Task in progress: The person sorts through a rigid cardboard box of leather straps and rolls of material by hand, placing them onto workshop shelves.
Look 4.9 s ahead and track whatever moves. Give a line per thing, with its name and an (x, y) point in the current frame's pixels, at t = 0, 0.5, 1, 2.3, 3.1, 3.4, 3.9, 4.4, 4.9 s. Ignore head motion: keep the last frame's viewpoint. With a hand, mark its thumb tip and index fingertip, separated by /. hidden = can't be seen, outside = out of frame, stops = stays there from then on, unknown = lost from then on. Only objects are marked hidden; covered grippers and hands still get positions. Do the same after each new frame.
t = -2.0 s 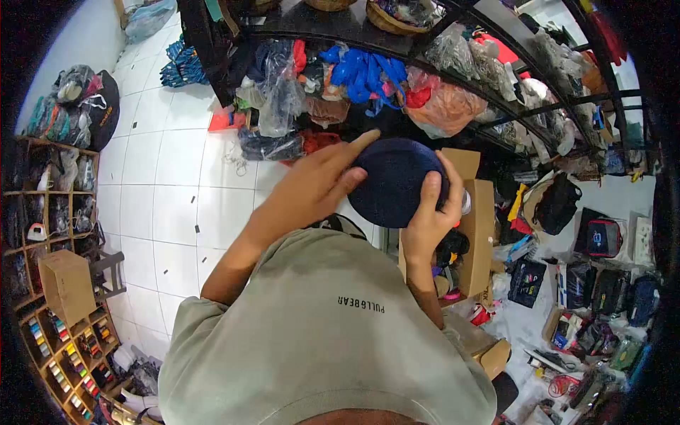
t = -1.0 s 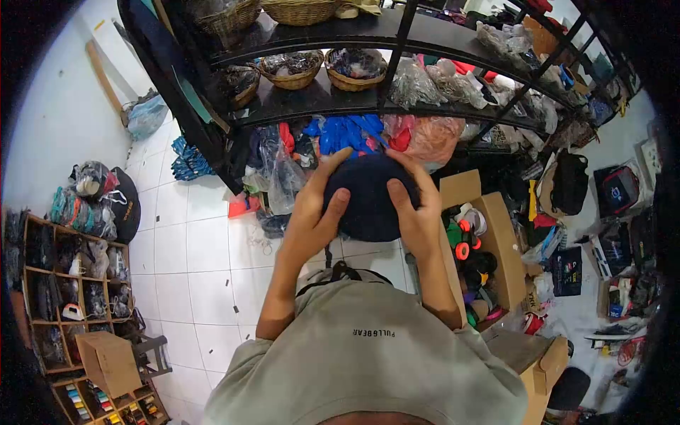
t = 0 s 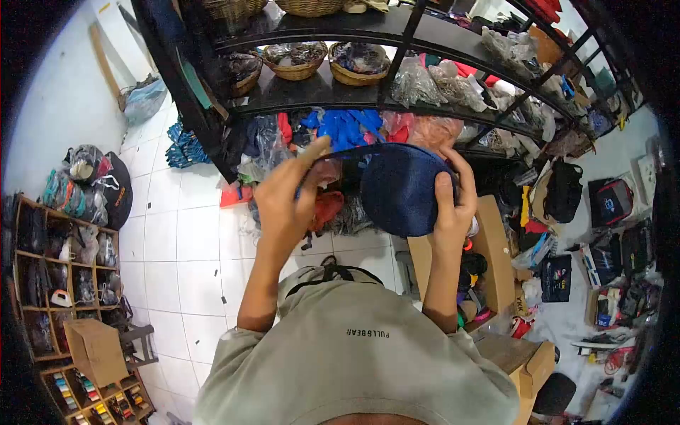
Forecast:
navy blue webbing roll: (407, 190) (396, 208) (376, 213) (342, 257) (355, 162) (348, 153) (338, 145) (335, 171) (344, 140)
left hand: (313, 169)/(324, 138) (254, 182)/(267, 152) (337, 228)/(335, 167) (339, 230)/(337, 235) (308, 141)/(312, 106) (306, 129)/(319, 101) (322, 138)/(315, 93) (320, 138)/(330, 104) (324, 122)/(308, 81)
right hand: (442, 172)/(441, 152) (404, 206)/(405, 175) (383, 218)/(373, 185) (353, 247)/(348, 232) (370, 150)/(394, 113) (355, 143)/(376, 100) (346, 134)/(362, 96) (341, 147)/(343, 107) (364, 122)/(382, 88)

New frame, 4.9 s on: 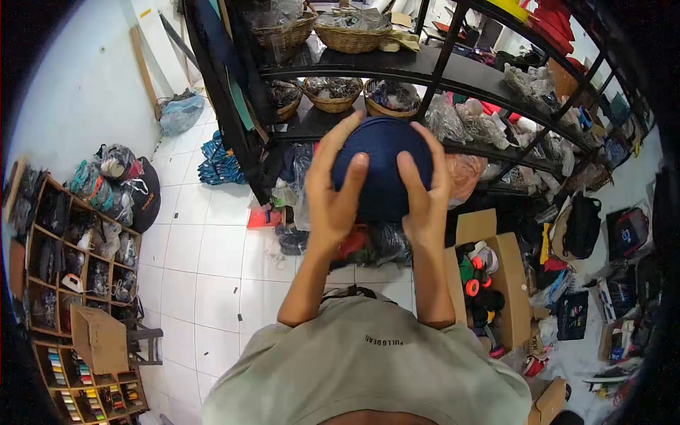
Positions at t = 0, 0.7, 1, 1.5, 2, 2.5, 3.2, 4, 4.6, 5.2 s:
navy blue webbing roll: (382, 170) (379, 157) (370, 155) (380, 172) (381, 163) (368, 163) (365, 166) outside hidden hidden
left hand: (367, 154)/(355, 117) (357, 143)/(344, 109) (348, 142)/(325, 117) (371, 157)/(363, 121) (370, 153)/(348, 116) (337, 146)/(329, 127) (334, 144)/(329, 114) (340, 28)/outside unknown
right hand: (399, 156)/(415, 127) (411, 141)/(413, 118) (404, 144)/(409, 125) (412, 145)/(408, 129) (410, 142)/(406, 129) (416, 140)/(400, 126) (390, 138)/(396, 111) (407, 54)/(392, 33) (435, 214)/(436, 213) (435, 212)/(434, 205)

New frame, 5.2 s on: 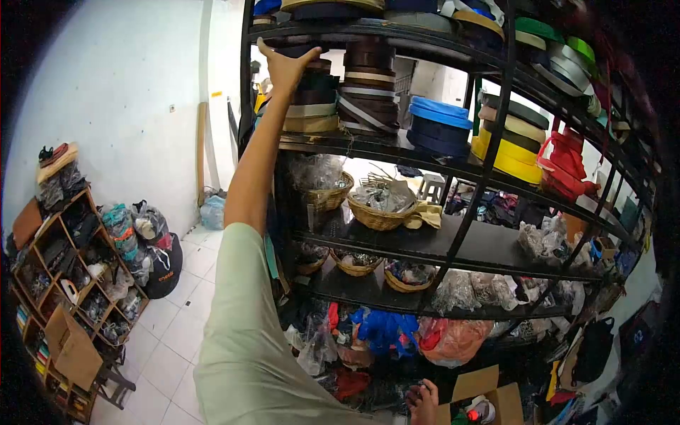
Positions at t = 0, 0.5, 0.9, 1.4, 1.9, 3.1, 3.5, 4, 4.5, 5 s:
left hand: (321, 51)/(261, 42) (325, 52)/(273, 48) (324, 54)/(274, 52) (404, 333)/(408, 318) outside outside outside outside outside outside
right hand: (424, 386)/(426, 378) (419, 382)/(418, 377) (421, 390)/(421, 388) (454, 422)/(454, 418) outside outside outside outside outside outside

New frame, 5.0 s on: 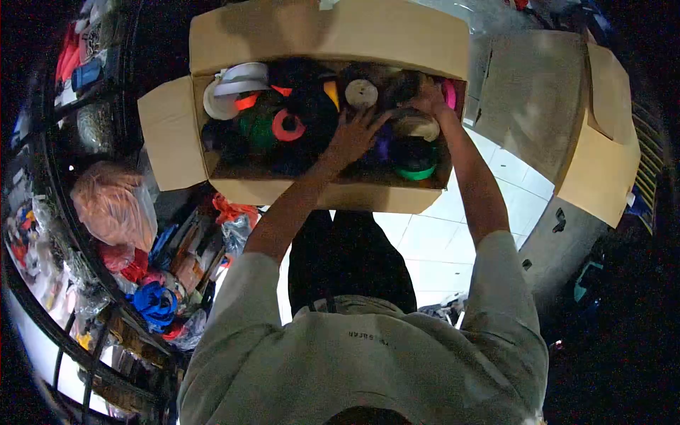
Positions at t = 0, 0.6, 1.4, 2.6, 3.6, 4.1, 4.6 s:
gray webbing roll: (407, 91) (404, 96) (342, 238) (313, 329) outside hidden hidden
left hand: (378, 137)/(390, 113) (352, 119)/(347, 99) (313, 204)/(342, 206) (336, 413)/(337, 367) unknown
right hand: (396, 107)/(417, 70) (407, 101)/(415, 82) (364, 214)/(364, 195) (583, 385)/(594, 374) unknown

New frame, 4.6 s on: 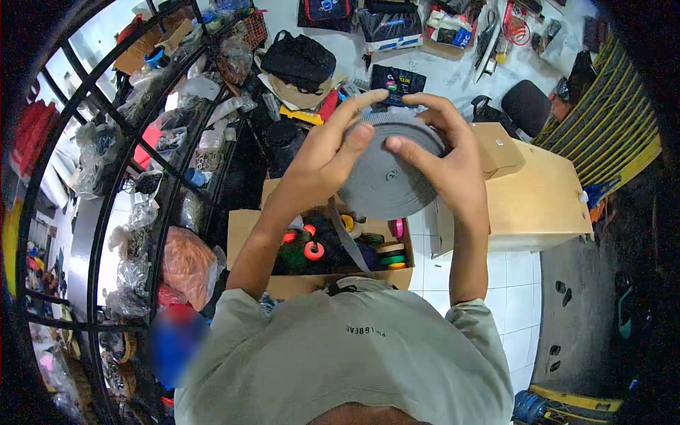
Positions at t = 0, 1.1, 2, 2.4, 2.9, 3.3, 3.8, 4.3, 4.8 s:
gray webbing roll: (389, 168) (383, 217) (380, 237) (402, 206) (407, 217) (418, 197) (415, 176) (398, 168) (383, 184)
left hand: (379, 132)/(381, 99) (220, 120)/(253, 100) (75, 150)/(82, 129) (108, 190)/(116, 171) (153, 216)/(156, 205) (223, 261)/(232, 214) (408, 163)/(406, 116) (377, 138)/(380, 116) (377, 148)/(375, 127)
right hand: (389, 148)/(406, 101) (387, 233)/(380, 170) (386, 247)/(364, 200) (401, 210)/(368, 144) (405, 224)/(373, 175) (419, 202)/(397, 150) (414, 189)/(405, 137) (434, 143)/(424, 129) (410, 150)/(396, 145)

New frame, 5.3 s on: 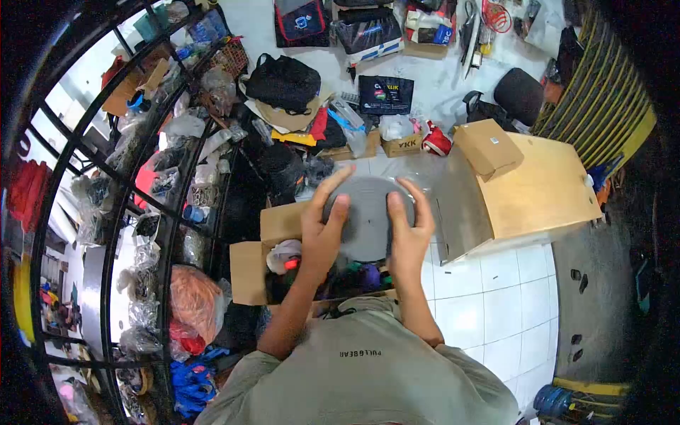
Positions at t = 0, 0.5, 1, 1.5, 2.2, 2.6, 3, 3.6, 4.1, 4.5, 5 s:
gray webbing roll: (369, 219) (364, 215) (376, 228) (373, 240) (366, 227) (363, 223) (362, 236) (357, 245) (362, 247) (357, 235) (348, 268)
left hand: (351, 198)/(356, 177) (328, 187)/(337, 167) (350, 191)/(365, 187) (368, 225)/(377, 197) (344, 221)/(331, 194) (341, 215)/(329, 188) (342, 222)/(334, 194) (322, 225)/(321, 204) (324, 220)/(338, 216) (326, 216)/(319, 195) (313, 251)/(317, 231)
right hand: (389, 196)/(398, 180) (380, 207)/(397, 180) (378, 228)/(383, 190) (377, 224)/(386, 190) (379, 210)/(393, 187) (394, 207)/(393, 192) (371, 224)/(383, 195) (385, 226)/(385, 210) (386, 228)/(387, 214) (391, 222)/(385, 210) (361, 247)/(372, 242)

